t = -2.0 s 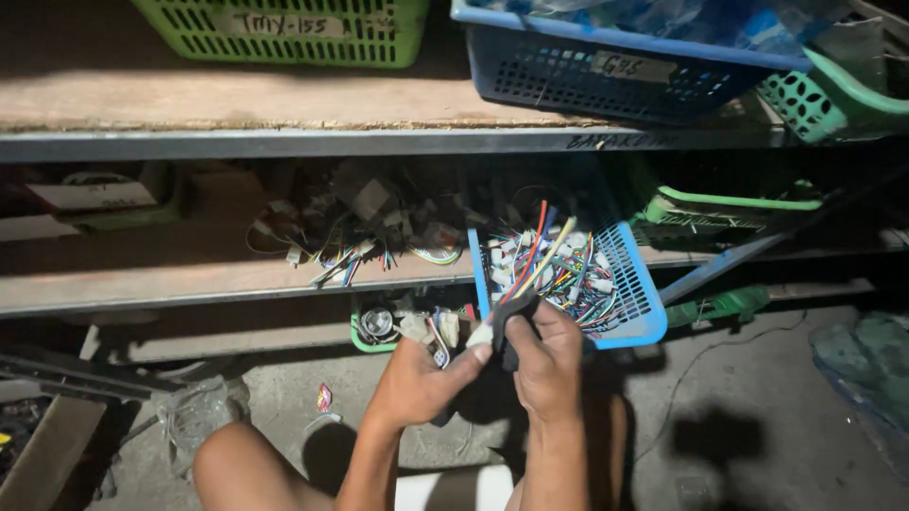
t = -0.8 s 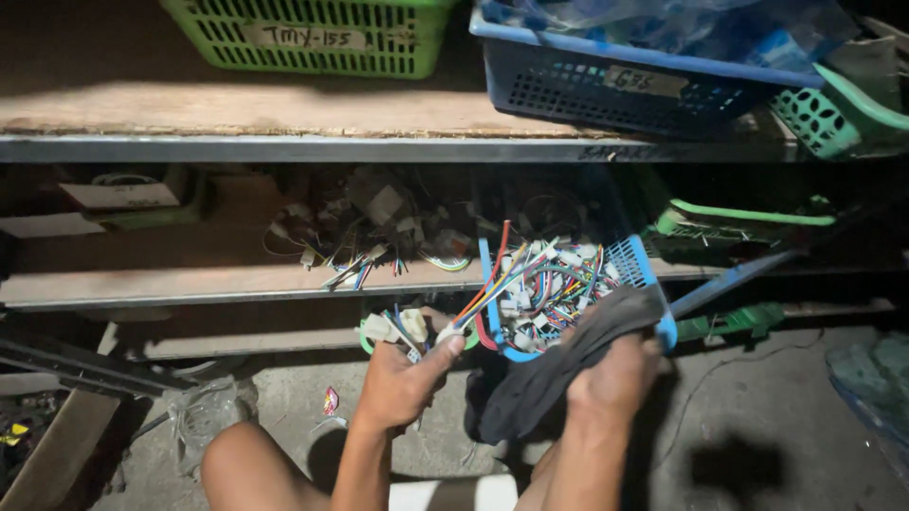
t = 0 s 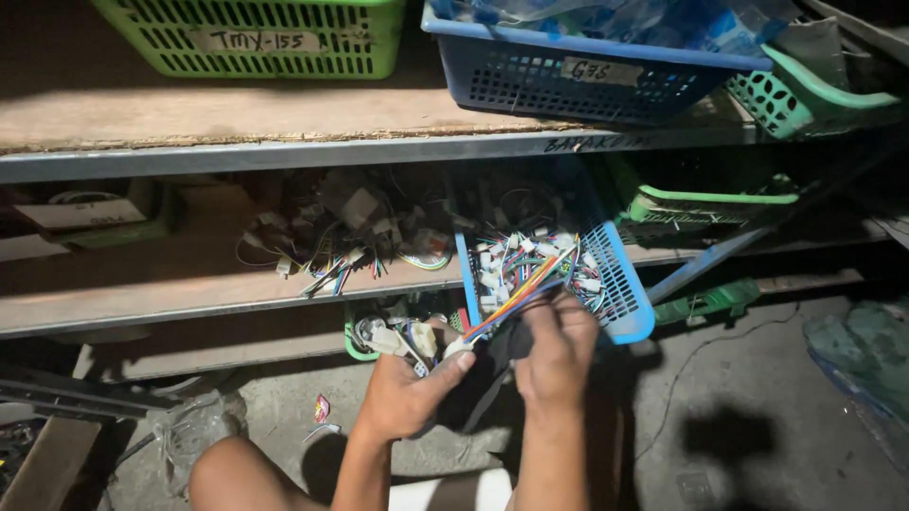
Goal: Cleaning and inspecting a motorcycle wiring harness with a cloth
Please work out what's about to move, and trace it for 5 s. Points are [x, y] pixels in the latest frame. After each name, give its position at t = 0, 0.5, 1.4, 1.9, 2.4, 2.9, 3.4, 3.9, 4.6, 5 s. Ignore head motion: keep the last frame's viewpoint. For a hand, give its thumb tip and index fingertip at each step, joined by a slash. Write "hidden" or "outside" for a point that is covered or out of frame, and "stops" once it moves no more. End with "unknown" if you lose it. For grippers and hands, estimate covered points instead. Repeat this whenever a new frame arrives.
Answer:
dark grey cloth: [490, 369] [500, 351] [472, 341] [510, 350] [484, 349] [496, 334] [539, 365] [493, 387] [456, 390] [466, 428]
bunch of coloured wires with white connectors: [440, 343] [409, 328] [432, 356] [441, 357] [411, 326] [438, 342] [398, 331] [458, 330] [377, 327] [358, 326]
left hand: [462, 362]/[463, 358] [442, 336]/[437, 330] [449, 358]/[449, 331] [468, 357]/[448, 356] [439, 329]/[433, 314] [462, 359]/[461, 345] [425, 349]/[421, 334] [479, 353]/[479, 325] [351, 288]/[365, 290] [328, 289]/[339, 290]
right hand: [532, 305]/[531, 300] [531, 322]/[527, 301] [470, 331]/[463, 308] [555, 292]/[547, 286] [499, 316]/[496, 298] [503, 312]/[497, 303] [605, 300]/[607, 291] [501, 318]/[485, 310] [455, 363]/[444, 351] [437, 380]/[427, 376]

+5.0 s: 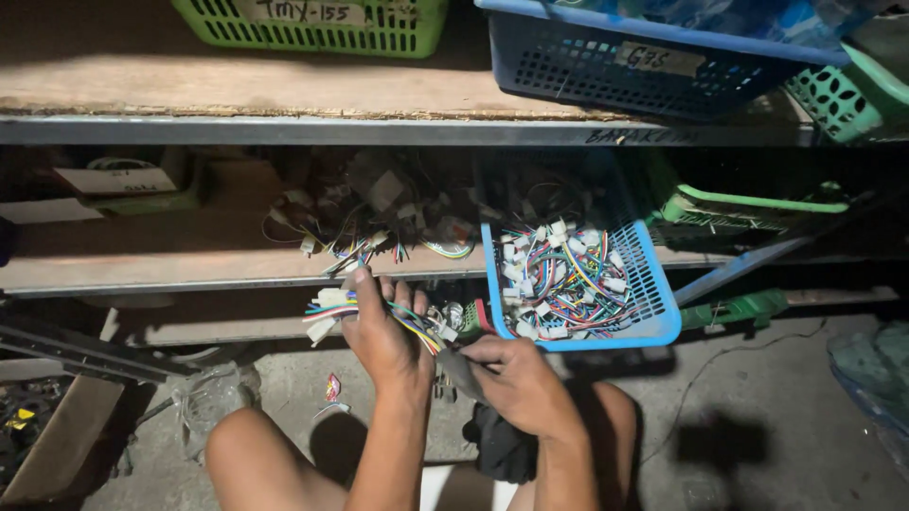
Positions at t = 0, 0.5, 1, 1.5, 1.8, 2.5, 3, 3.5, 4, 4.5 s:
dark grey cloth: [490, 423] [479, 399] [504, 373] [498, 372] [517, 359] [507, 357] [502, 365] [489, 387] [510, 358] [525, 346]
bunch of coloured wires with white connectors: [386, 312] [307, 306] [464, 321] [466, 325] [466, 321] [454, 309] [457, 307] [452, 301] [464, 333] [473, 354]
left hand: [358, 273]/[369, 274] [275, 266]/[284, 265] [494, 340]/[495, 327] [498, 346]/[489, 348] [486, 336]/[482, 352] [474, 316]/[456, 360] [484, 314]/[488, 313] [480, 313]/[482, 304] [488, 353]/[491, 346] [490, 378]/[473, 385]
right hand: [462, 372]/[451, 367] [518, 364]/[512, 372] [527, 323]/[514, 304] [520, 322]/[510, 311] [566, 308]/[538, 298] [526, 318]/[529, 309] [541, 322]/[522, 302] [480, 378]/[462, 354] [521, 340]/[506, 325] [559, 312]/[543, 317]

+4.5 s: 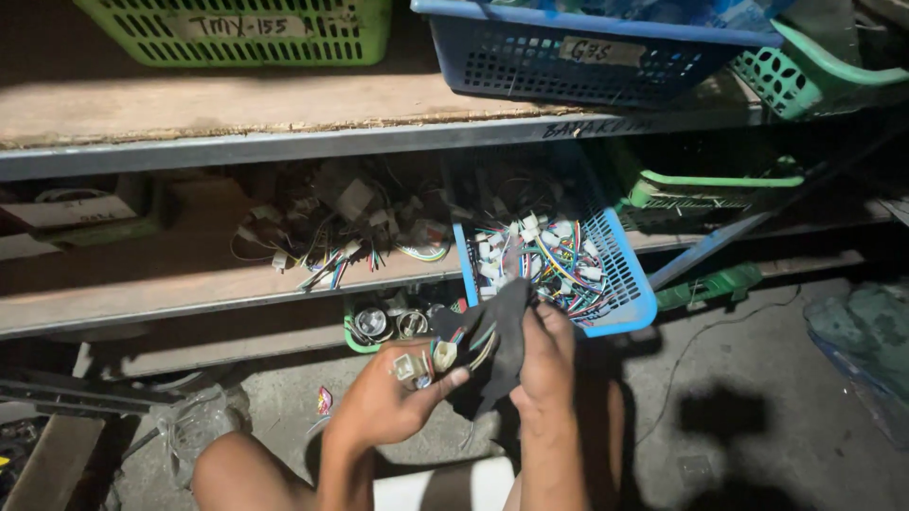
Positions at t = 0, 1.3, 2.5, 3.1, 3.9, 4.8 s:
dark grey cloth: [493, 345] [525, 336] [466, 380] [478, 389] [502, 368] [503, 352]
bunch of coloured wires with white connectors: [440, 358] [402, 369] [388, 292] [408, 302] [357, 297] [453, 333]
left hand: [456, 380]/[441, 389] [412, 395]/[398, 404] [407, 284]/[432, 290] [388, 287]/[418, 288] [357, 290]/[364, 284] [478, 357]/[470, 362]
right hand: [523, 308]/[508, 315] [611, 298]/[591, 285] [478, 344]/[465, 333] [508, 351]/[487, 329] [519, 336]/[500, 323] [530, 311]/[515, 297]

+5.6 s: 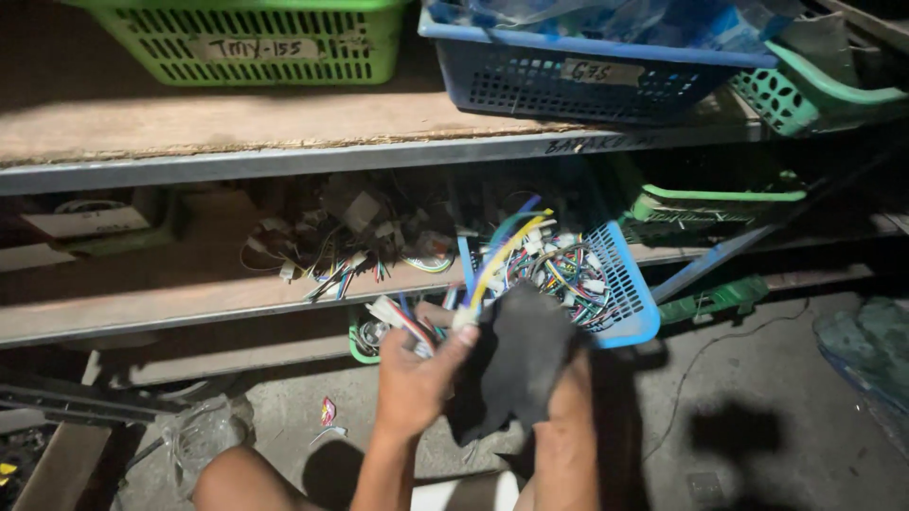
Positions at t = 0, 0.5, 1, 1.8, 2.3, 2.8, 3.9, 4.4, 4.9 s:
dark grey cloth: [511, 362] [536, 349] [516, 356] [511, 357] [481, 395] [493, 397] [506, 358] [515, 355] [522, 346]
bunch of coloured wires with white connectors: [443, 321] [468, 349] [444, 322] [408, 317] [404, 323] [373, 317] [474, 348] [475, 354] [415, 336]
left hand: [468, 335]/[464, 338] [493, 379]/[468, 381] [469, 339]/[466, 335] [444, 321]/[461, 320] [422, 310]/[415, 270] [389, 300]/[382, 271] [477, 369]/[488, 319] [467, 377]/[484, 341] [426, 340]/[437, 354]
right hand: [516, 325]/[504, 320] [585, 297]/[569, 293] [529, 320]/[516, 314] [560, 300]/[551, 279] [467, 377]/[457, 367] [528, 338]/[516, 350] [513, 336]/[500, 322] [554, 306]/[541, 302] [559, 294]/[542, 278]

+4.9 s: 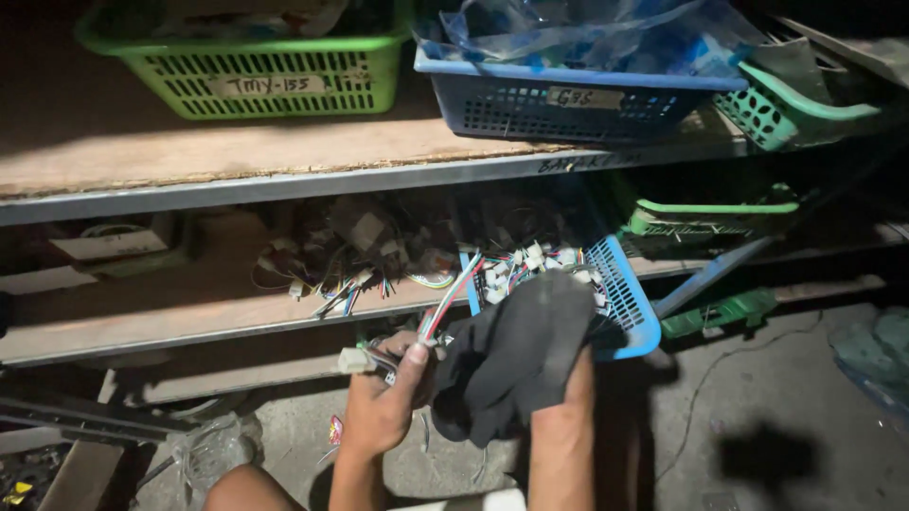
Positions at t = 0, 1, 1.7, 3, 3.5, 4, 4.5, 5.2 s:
dark grey cloth: [514, 355] [488, 380] [511, 368] [454, 394] [473, 382] [495, 385] [480, 375] [483, 385]
bunch of coloured wires with white connectors: [409, 348] [438, 349] [359, 342] [385, 311] [371, 315] [370, 317] [448, 344] [460, 350]
left hand: [420, 351]/[431, 365] [452, 358]/[465, 374] [383, 327]/[395, 346] [386, 324]/[405, 333] [368, 323]/[375, 303] [373, 328]/[387, 344] [454, 358]/[457, 379] [465, 367]/[472, 380]
right hand: [548, 304]/[532, 288] [501, 336]/[483, 321] [574, 304]/[556, 302] [469, 351]/[457, 343] [497, 352]/[486, 339] [510, 348]/[497, 336] [485, 357]/[478, 354] [504, 355]/[494, 350]

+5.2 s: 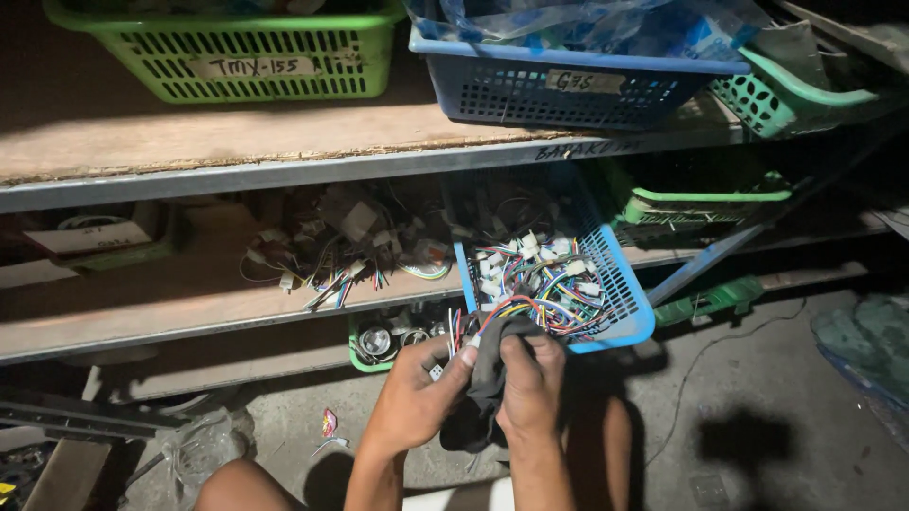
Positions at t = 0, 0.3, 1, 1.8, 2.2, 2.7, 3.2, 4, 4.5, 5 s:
dark grey cloth: [486, 376] [494, 367] [491, 371] [496, 375] [510, 371] [513, 361] [489, 377] [521, 359] [435, 390] [444, 397]
bunch of coloured wires with white connectors: [463, 341] [470, 347] [465, 343] [468, 347] [475, 365] [425, 343] [447, 361] [390, 317] [388, 307] [389, 325]
left hand: [469, 357]/[475, 371] [473, 361]/[478, 381] [471, 357]/[477, 373] [476, 364]/[486, 368] [472, 386]/[459, 402] [423, 355]/[429, 375] [443, 384]/[445, 387] [398, 312]/[414, 302] [405, 321]/[409, 282] [387, 309]/[409, 287]
right hand: [507, 346]/[497, 341] [521, 339]/[511, 336] [508, 343]/[501, 334] [515, 343]/[507, 334] [551, 334]/[543, 327] [565, 321]/[558, 302] [536, 328]/[526, 314] [569, 313]/[554, 306] [430, 363]/[421, 342] [447, 355]/[437, 353]

